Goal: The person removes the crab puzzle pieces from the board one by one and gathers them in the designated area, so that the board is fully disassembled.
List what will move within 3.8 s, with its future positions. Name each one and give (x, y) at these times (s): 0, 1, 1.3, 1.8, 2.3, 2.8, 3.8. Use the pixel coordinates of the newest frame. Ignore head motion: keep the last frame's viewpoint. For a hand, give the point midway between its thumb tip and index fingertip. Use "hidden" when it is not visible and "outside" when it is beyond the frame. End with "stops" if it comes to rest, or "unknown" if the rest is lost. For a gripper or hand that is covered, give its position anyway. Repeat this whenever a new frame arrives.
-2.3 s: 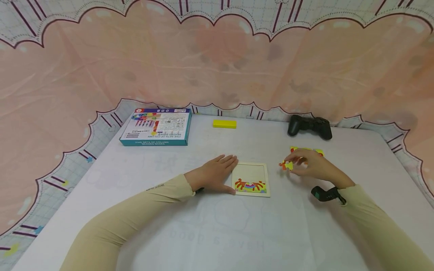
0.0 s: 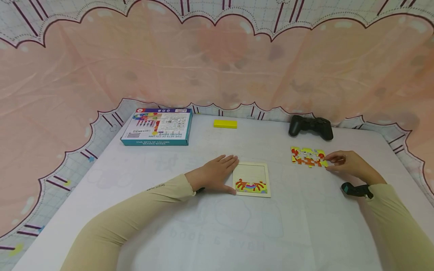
right hand: (320, 165) (260, 173) (244, 183) (239, 185) stops

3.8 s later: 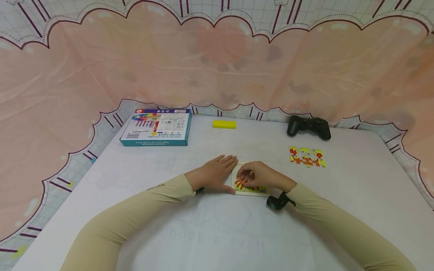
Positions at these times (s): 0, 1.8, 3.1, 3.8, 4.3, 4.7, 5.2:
corner puzzle piece with crab legs: (240, 184) (299, 171) (296, 169) stops
right hand: (236, 182) (295, 169) (294, 173) (263, 176) (244, 187) stops

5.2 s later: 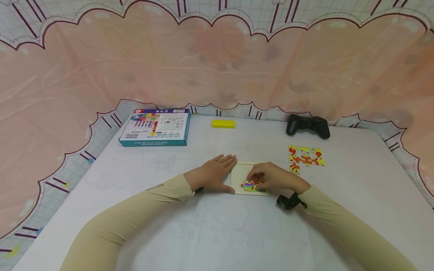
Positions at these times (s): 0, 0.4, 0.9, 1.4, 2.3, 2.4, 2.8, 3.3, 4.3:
puzzle piece with pink and blue stripes: (249, 185) (249, 185) (250, 183) (277, 172) (309, 170) (309, 170) (308, 170) (307, 170) hidden
right hand: (246, 186) (248, 186) (249, 183) (276, 173) (310, 170) (309, 171) (309, 170) (307, 173) (278, 172)

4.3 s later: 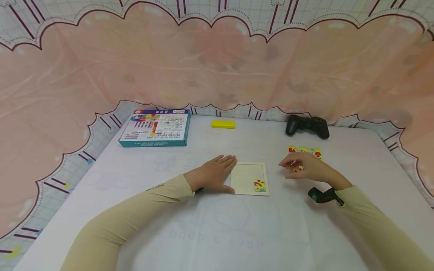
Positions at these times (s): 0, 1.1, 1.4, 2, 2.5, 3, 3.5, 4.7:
corner puzzle piece with crab legs and blue patch: (259, 186) (259, 186) (259, 186) (258, 185) (256, 184) (256, 184) (263, 181) (321, 171)
right hand: (278, 172) (253, 188) (254, 187) (252, 186) (250, 186) (251, 184) (259, 181) (316, 172)

